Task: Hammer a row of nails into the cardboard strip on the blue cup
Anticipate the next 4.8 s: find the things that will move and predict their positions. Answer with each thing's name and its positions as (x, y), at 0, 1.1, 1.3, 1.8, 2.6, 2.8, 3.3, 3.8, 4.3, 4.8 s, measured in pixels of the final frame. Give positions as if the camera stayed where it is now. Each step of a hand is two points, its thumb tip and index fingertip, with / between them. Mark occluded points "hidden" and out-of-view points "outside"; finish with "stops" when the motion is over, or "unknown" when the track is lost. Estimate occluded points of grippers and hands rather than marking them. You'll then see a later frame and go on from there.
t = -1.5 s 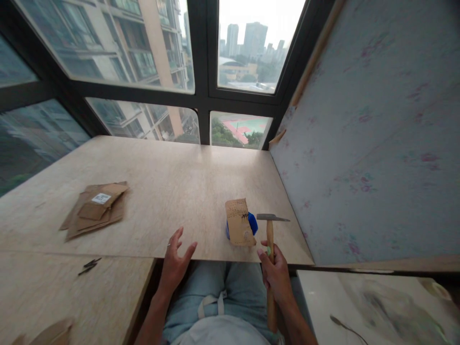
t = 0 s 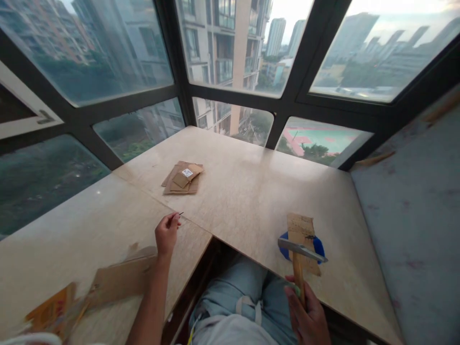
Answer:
wooden-handled hammer: (298, 273) (337, 293) (342, 295) (351, 302) (346, 297) (348, 295) (342, 287) (344, 272) (343, 262) (334, 259)
small dark nail: (180, 214) (302, 227) (304, 229) (305, 230) (305, 231) (306, 231) (307, 231) (304, 232) stops
left hand: (178, 215)/(178, 215) (303, 228)/(300, 222) (307, 228)/(303, 227) (305, 230)/(307, 229) (303, 232)/(308, 232) (304, 232)/(310, 232) (304, 232)/(310, 232) (301, 233)/(305, 230) (300, 233)/(305, 225) (299, 233)/(303, 223)
right hand: (288, 288)/(286, 280) (328, 302)/(320, 297) (333, 301)/(324, 296) (341, 308)/(331, 302) (337, 301)/(329, 298) (338, 300)/(330, 297) (333, 293)/(325, 289) (335, 281)/(327, 276) (340, 270)/(328, 265) (333, 268)/(325, 266)

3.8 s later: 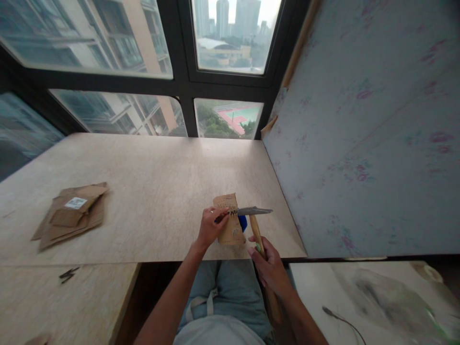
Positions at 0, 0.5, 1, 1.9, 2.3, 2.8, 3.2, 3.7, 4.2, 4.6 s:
wooden-handled hammer: (257, 234) (252, 227) (247, 228) (250, 227) (254, 227) stops
left hand: (227, 215)/(229, 210) (227, 215)/(228, 206) (226, 216)/(226, 205) (226, 216)/(226, 203) (227, 218)/(225, 202) (234, 229)/(227, 204) (234, 230)/(228, 204) (231, 216)/(232, 210) stops
right hand: (251, 247)/(249, 243) (249, 237)/(245, 235) (246, 237)/(244, 237) (248, 237)/(245, 237) (244, 236)/(247, 232) stops

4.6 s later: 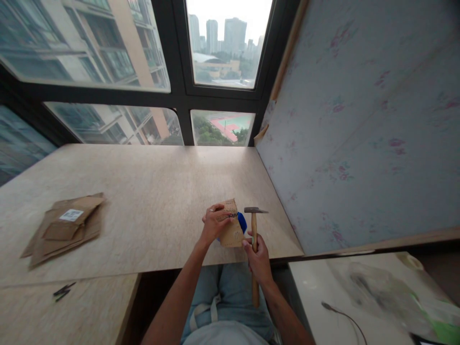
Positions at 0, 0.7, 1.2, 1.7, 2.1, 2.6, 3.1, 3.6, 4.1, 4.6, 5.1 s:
wooden-handled hammer: (254, 232) (254, 233) (255, 232) (254, 232) (254, 232) (255, 233) (262, 236) (272, 239) (265, 235) (258, 231) (269, 237)
small dark nail: hidden hidden hidden hidden hidden hidden hidden hidden (56, 303) (85, 279) (183, 227)
left hand: (231, 218)/(230, 214) (231, 218)/(230, 215) (232, 218)/(231, 213) (232, 217)/(232, 215) (233, 218)/(232, 215) (231, 219)/(229, 209) (173, 242)/(170, 233) (51, 320)/(53, 308) (50, 308)/(59, 306) (79, 278)/(85, 276) (183, 228)/(183, 222)
right hand: (245, 240)/(247, 234) (245, 240)/(247, 234) (245, 240)/(248, 234) (245, 240)/(248, 234) (245, 240)/(248, 233) (245, 240)/(248, 234) (252, 242)/(256, 237) (257, 252)/(264, 245) unknown

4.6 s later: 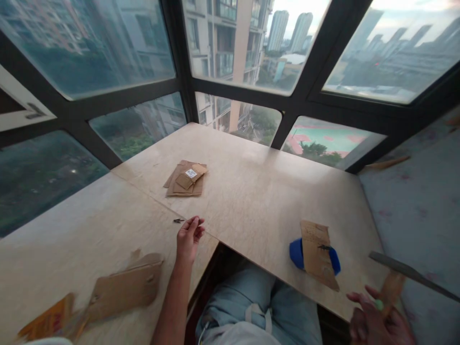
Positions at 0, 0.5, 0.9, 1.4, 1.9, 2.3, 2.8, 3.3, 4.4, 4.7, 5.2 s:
wooden-handled hammer: (392, 290) (398, 306) (375, 301) (362, 289) (362, 288) (386, 287) (356, 270) (351, 271) (359, 277) (355, 274) (353, 276)
small dark nail: (199, 221) (334, 226) (384, 238) (391, 244) (400, 246) (396, 246) (383, 244) (378, 245) (406, 254) stops
left hand: (199, 220)/(197, 219) (282, 228)/(275, 221) (316, 238)/(316, 229) (313, 238)/(317, 229) (311, 238)/(317, 233) (314, 240)/(318, 235) (313, 241)/(316, 235) (311, 242)/(314, 233) (316, 264)/(311, 228) stops
right hand: (359, 291)/(364, 290) (376, 303)/(375, 298) (355, 294)/(358, 294) (346, 285)/(346, 284) (348, 284)/(346, 282) (389, 298)/(364, 282) (364, 285)/(343, 273) (355, 284)/(337, 271) (362, 290)/(343, 275) (360, 290)/(340, 273) (354, 287)/(338, 274)

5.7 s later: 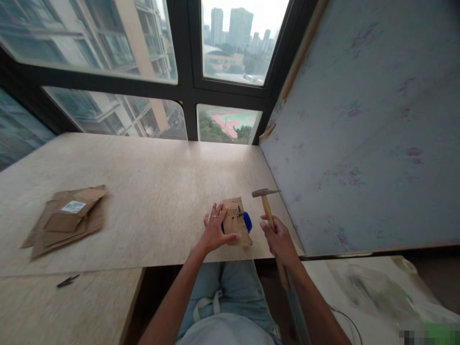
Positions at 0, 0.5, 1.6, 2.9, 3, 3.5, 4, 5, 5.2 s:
wooden-handled hammer: (270, 215) (264, 224) (261, 227) (261, 227) (262, 227) (264, 227) (252, 231) (249, 230) (253, 231)
small dark nail: (239, 210) (246, 207) (236, 216) (234, 217) stops
left hand: (238, 236)/(228, 208) (237, 205)/(241, 207) (227, 215)/(231, 215) (231, 217)/(232, 216) (231, 218)/(232, 214) (230, 219)/(232, 211) (229, 220)/(233, 211) (229, 219)/(230, 204) (230, 220)/(228, 202)
right hand: (262, 222)/(261, 221) (254, 230)/(257, 228) (250, 233)/(255, 230) (250, 232)/(254, 229) (251, 233)/(255, 228) (256, 231)/(257, 227) (253, 240)/(247, 241) stops

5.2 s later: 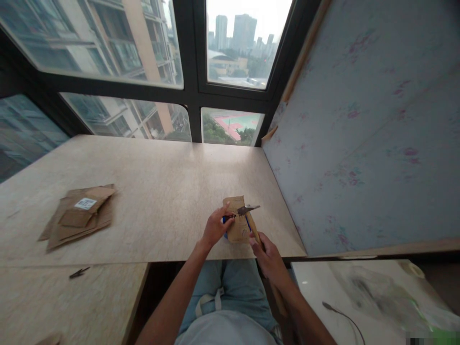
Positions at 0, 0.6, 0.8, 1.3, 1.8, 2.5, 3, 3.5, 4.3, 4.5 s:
wooden-handled hammer: (254, 229) (254, 229) (254, 231) (255, 234) (250, 235) (242, 237) (246, 237) (265, 237) (270, 242) (270, 241)
small dark nail: hidden hidden hidden hidden (80, 275) (74, 281) (62, 282) (148, 231) (226, 214) (227, 213)
left hand: (232, 218)/(230, 201) (237, 231)/(230, 205) (227, 226)/(220, 206) (81, 284)/(76, 279) (72, 281)/(75, 277) (72, 284)/(77, 281) (57, 286)/(61, 288) (150, 233)/(147, 230) (226, 214)/(228, 210) (226, 214)/(229, 210)
right hand: (252, 238)/(248, 237) (251, 239)/(247, 238) (249, 242)/(246, 239) (246, 248)/(246, 243) (241, 255)/(243, 249) (233, 258)/(237, 250) (239, 251)/(241, 248) (257, 246)/(257, 243) (263, 250)/(262, 248) (263, 249)/(262, 247)

